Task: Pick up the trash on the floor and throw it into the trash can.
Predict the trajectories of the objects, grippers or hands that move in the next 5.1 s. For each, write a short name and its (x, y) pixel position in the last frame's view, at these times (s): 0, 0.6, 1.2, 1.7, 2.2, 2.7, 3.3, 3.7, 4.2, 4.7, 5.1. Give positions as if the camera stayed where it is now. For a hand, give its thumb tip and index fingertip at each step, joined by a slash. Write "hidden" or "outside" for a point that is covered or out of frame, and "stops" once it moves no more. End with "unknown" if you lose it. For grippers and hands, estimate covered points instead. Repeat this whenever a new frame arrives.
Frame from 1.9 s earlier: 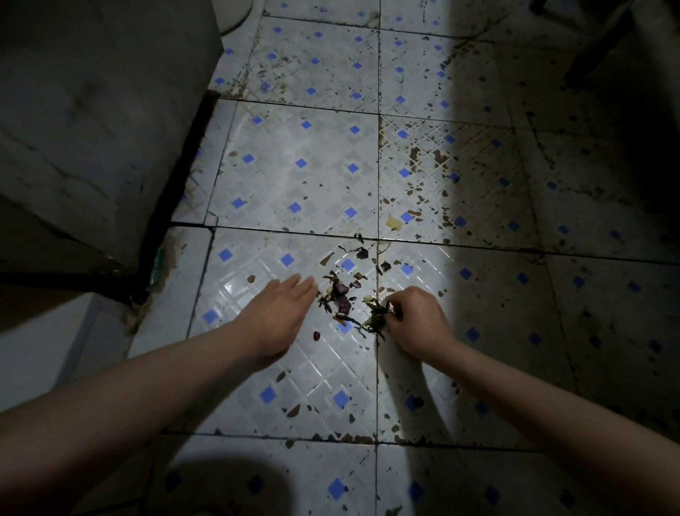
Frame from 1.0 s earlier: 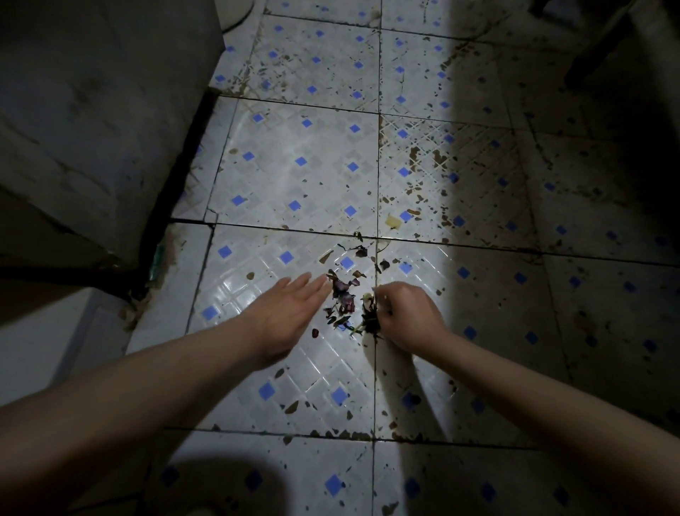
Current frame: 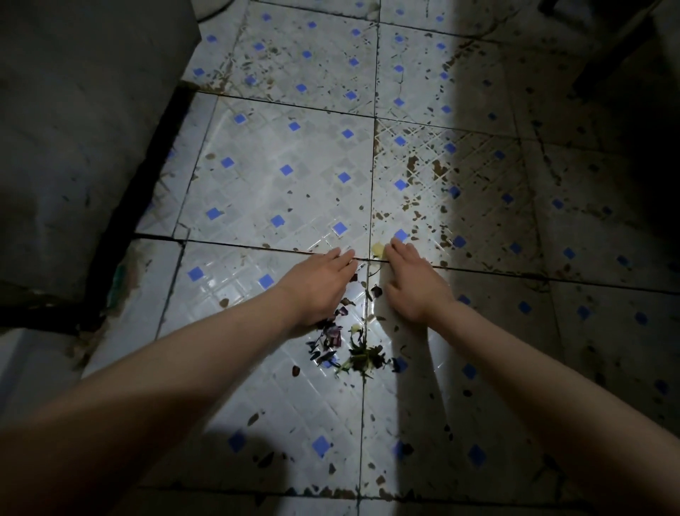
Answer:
purple vegetable scraps: (328, 340) (328, 338) (332, 346) (335, 357) (332, 357) (339, 355) (339, 355) (340, 354) (341, 355) (333, 358) (330, 357)
pale yellow vegetable scrap: (377, 250) (368, 261) (357, 320) (351, 331) (354, 326) (354, 326) (354, 326) (354, 326) (354, 332) hidden hidden
left hand: (347, 281)/(359, 250) (321, 301)/(335, 268) (317, 330)/(335, 292) (312, 349)/(335, 312) (315, 367)/(326, 312) (323, 364)/(319, 325) (293, 349)/(295, 328) (318, 357)/(326, 327) (342, 368)/(344, 333) (341, 360)/(343, 344) (338, 356)/(342, 341)
right hand: (388, 279)/(387, 239) (379, 291)/(370, 246) (393, 341)/(369, 292) (373, 357)/(350, 322) (360, 366)/(364, 311) (379, 365)/(375, 345) (396, 363)/(387, 357) (373, 349)/(363, 330) (345, 376)/(349, 336) (356, 363)/(353, 359) (358, 359)/(350, 349)

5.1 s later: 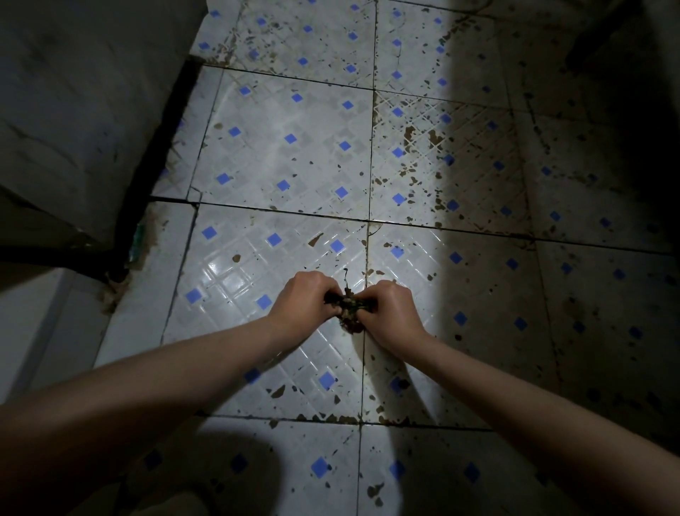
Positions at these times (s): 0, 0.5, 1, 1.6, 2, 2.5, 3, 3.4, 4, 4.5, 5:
purple vegetable scraps: (335, 300) (324, 298) (341, 300) (344, 312) (326, 296) (320, 299) (320, 303) (323, 305) (328, 307) (332, 308) (325, 301)
dark green vegetable scraps: (359, 306) (366, 300) (380, 306) (378, 308) (365, 304) (352, 306) (349, 309) (385, 298) (377, 311) (371, 319) (378, 302)
left hand: (341, 304)/(345, 292) (331, 300)/(332, 296) (341, 321)/(348, 274) (347, 307)/(351, 302) (324, 291)/(330, 293) (318, 290)/(324, 291) (317, 293)/(322, 294) (316, 296)/(322, 297) (324, 304)/(331, 300) (329, 307)/(331, 300) (316, 295)/(324, 297)
right hand: (360, 306)/(352, 299) (372, 301)/(364, 292) (382, 307)/(376, 297) (383, 310)/(376, 302) (374, 305)/(365, 296) (336, 334)/(342, 287) (341, 314)/(346, 317) (383, 300)/(381, 301) (374, 314)/(372, 309) (361, 336)/(371, 312) (376, 306)/(376, 304)

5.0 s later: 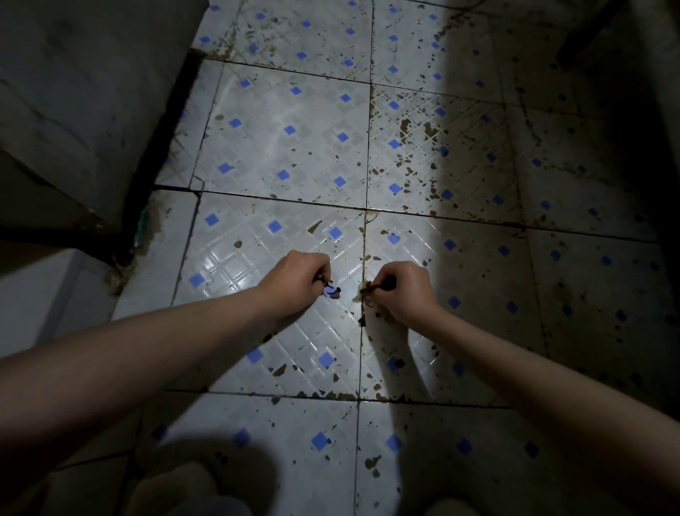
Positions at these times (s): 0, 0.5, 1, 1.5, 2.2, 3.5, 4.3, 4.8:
purple vegetable scraps: (324, 283) (319, 274) (293, 229) outside hidden hidden hidden hidden
dark green vegetable scraps: (375, 286) (378, 281) (395, 251) outside hidden hidden hidden hidden
left hand: (315, 279)/(323, 281) (314, 270)/(321, 271) (289, 233)/(300, 231) outside unknown
right hand: (373, 290)/(373, 288) (377, 284)/(376, 282) (399, 259)/(397, 256) outside unknown

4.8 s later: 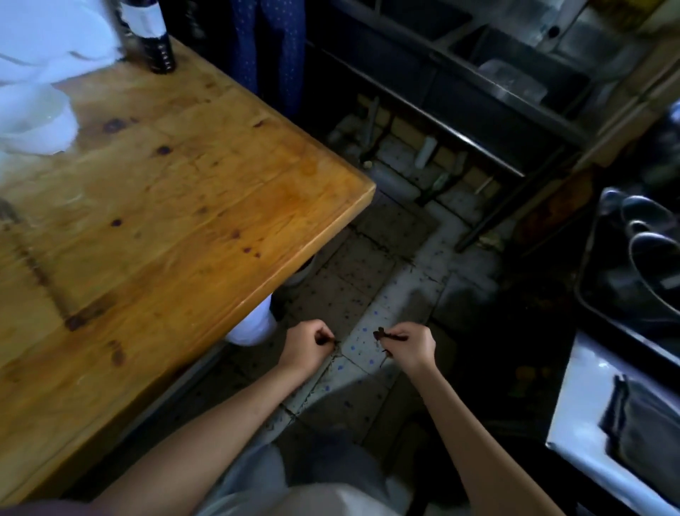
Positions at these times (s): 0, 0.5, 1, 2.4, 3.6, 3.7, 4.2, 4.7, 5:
purple vegetable scraps: (324, 339) (381, 269) (416, 221) (364, 133) (293, 183) (293, 188) hidden hidden hidden
dark green vegetable scraps: (386, 335) (434, 275) (469, 221) (400, 119) (304, 165) (303, 169) hidden hidden hidden
left hand: (331, 345)/(336, 342) (386, 273)/(388, 271) (419, 225)/(422, 223) (368, 131)/(368, 131) (296, 179)/(293, 181) (297, 184)/(292, 186) (301, 192)/(290, 194) stops
right hand: (378, 340)/(382, 334) (428, 275)/(432, 275) (464, 223)/(466, 221) (397, 123)/(398, 118) (304, 170)/(304, 167) (302, 174)/(303, 171) (302, 181)/(301, 179) stops

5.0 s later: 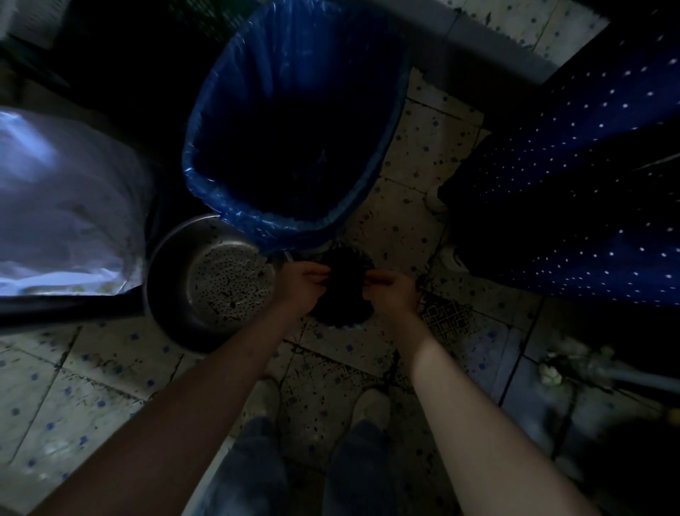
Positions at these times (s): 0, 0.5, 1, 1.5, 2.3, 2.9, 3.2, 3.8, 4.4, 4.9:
left hand: (321, 289)/(325, 269) (331, 287)/(328, 267) (328, 288)/(327, 270) (328, 294)/(326, 272) (317, 407)/(307, 363) outside outside unknown
right hand: (365, 290)/(364, 274) (364, 285)/(365, 271) (369, 292)/(362, 283) (376, 290)/(363, 284) (386, 404)/(398, 336) outside outside unknown

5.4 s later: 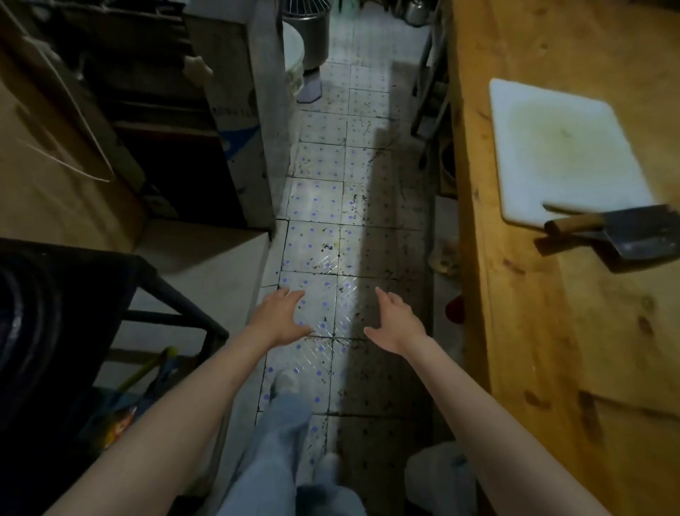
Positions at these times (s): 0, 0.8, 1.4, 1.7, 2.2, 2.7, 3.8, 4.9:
left hand: (313, 328)/(302, 286) (322, 201)/(316, 185) (322, 243)/(322, 229) (324, 252)/(327, 240) stops
right hand: (366, 329)/(378, 285) (354, 207)/(360, 192) (345, 246)/(345, 233) (341, 253)/(339, 242) (339, 254)/(339, 242) (340, 250)/(338, 244) (338, 250)/(340, 247) (336, 251)/(334, 243)

